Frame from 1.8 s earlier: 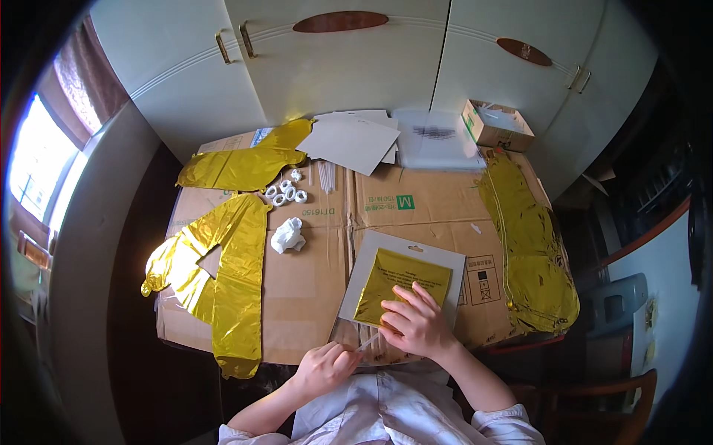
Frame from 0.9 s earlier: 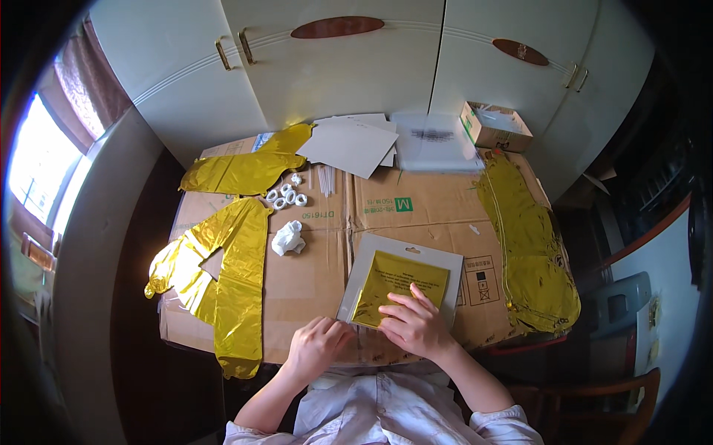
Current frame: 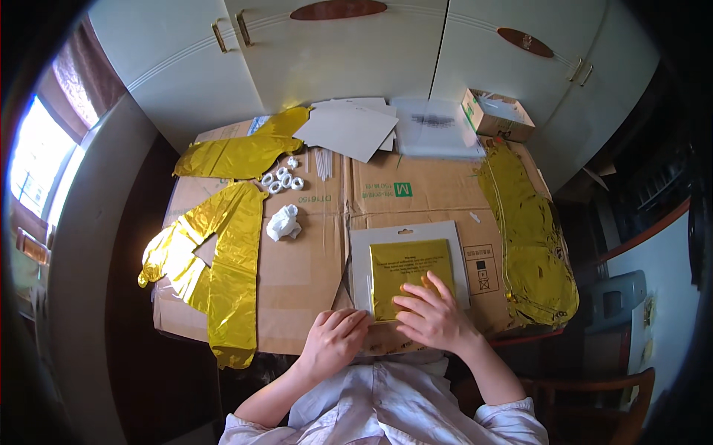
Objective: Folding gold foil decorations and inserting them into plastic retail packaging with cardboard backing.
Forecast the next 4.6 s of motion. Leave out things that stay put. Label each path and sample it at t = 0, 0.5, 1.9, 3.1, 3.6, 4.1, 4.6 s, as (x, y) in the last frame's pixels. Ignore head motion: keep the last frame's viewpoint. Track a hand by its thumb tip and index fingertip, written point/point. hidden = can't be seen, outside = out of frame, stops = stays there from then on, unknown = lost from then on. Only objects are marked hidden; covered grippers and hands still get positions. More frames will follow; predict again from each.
clear retail package with folded gold foil and card backing: (409, 273) (411, 275) (410, 287) (408, 294) stops
left hand: (360, 334)/(368, 317) (358, 340)/(362, 325) (358, 355)/(358, 341) (356, 354)/(362, 344) (359, 350)/(363, 348) (356, 344)/(358, 346) (353, 335)/(351, 338)
right hand: (402, 325)/(405, 318) (375, 346)/(375, 342) (562, 321)/(563, 312) (449, 348)/(455, 331) (452, 345)/(463, 335) (451, 334)/(464, 336) (457, 326)/(465, 320)

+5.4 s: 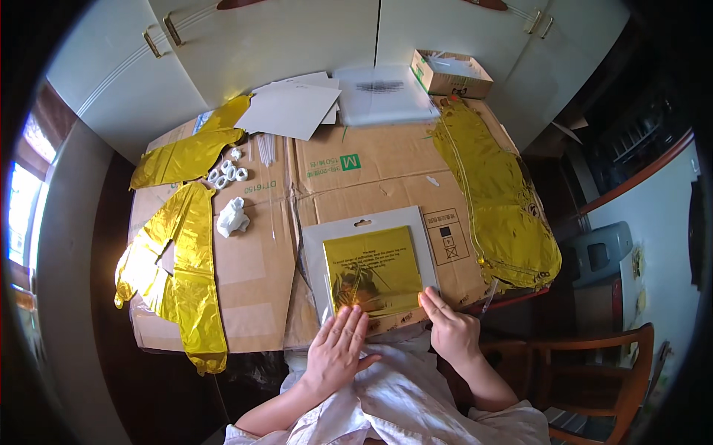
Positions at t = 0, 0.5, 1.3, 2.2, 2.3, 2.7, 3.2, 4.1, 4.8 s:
clear retail package with folded gold foil and card backing: (370, 268) (379, 285) (487, 336) hidden hidden hidden hidden hidden hidden
gold foil letter A balloon: (189, 255) (189, 255) (189, 255) (189, 255) (189, 255) (189, 255) (189, 255) (189, 271) (188, 266)
left hand: (376, 355)/(362, 314) (337, 351)/(327, 326) (343, 361)/(355, 351) (348, 358)/(358, 348) (363, 355)/(373, 342) (372, 365)/(379, 363) (252, 346)/(241, 343) (216, 358)/(217, 355) (206, 350)/(202, 346)
right hand: (435, 311)/(424, 296) (436, 331)/(433, 322) (520, 344)/(519, 343) (497, 303)/(502, 303) (474, 314)/(475, 314) (391, 343)/(385, 355) (327, 393)/(319, 386) (227, 355)/(226, 351) (212, 347)/(216, 332)

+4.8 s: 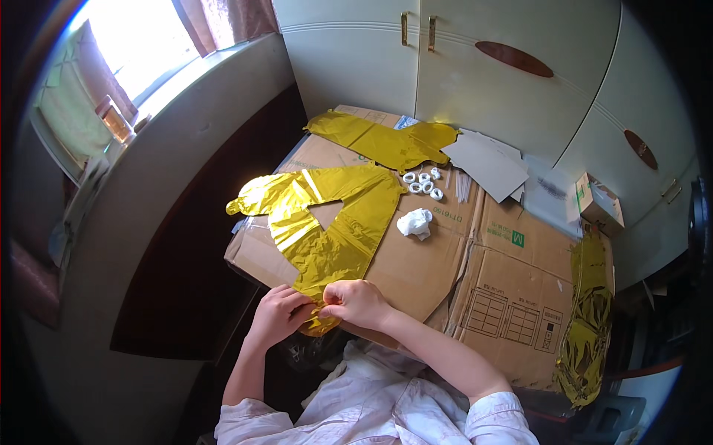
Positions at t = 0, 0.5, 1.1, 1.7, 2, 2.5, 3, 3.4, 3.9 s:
gold foil letter A balloon: (343, 231) (348, 228) (332, 226) (310, 208) (308, 202) (285, 187) (235, 210) (207, 206) (106, 232)
left hand: (311, 309)/(310, 304) (298, 281)/(296, 278) (256, 240)/(260, 243) (236, 206)/(241, 211) (221, 209)/(226, 211) (196, 224)/(200, 223) (159, 256)/(162, 249) (122, 281)/(126, 278) (95, 233)/(98, 219)
right hand: (320, 310)/(331, 301) (332, 302)/(331, 265) (333, 311)/(327, 283) (353, 243)/(357, 234) (362, 228)/(365, 210) (359, 229)/(363, 206) unknown

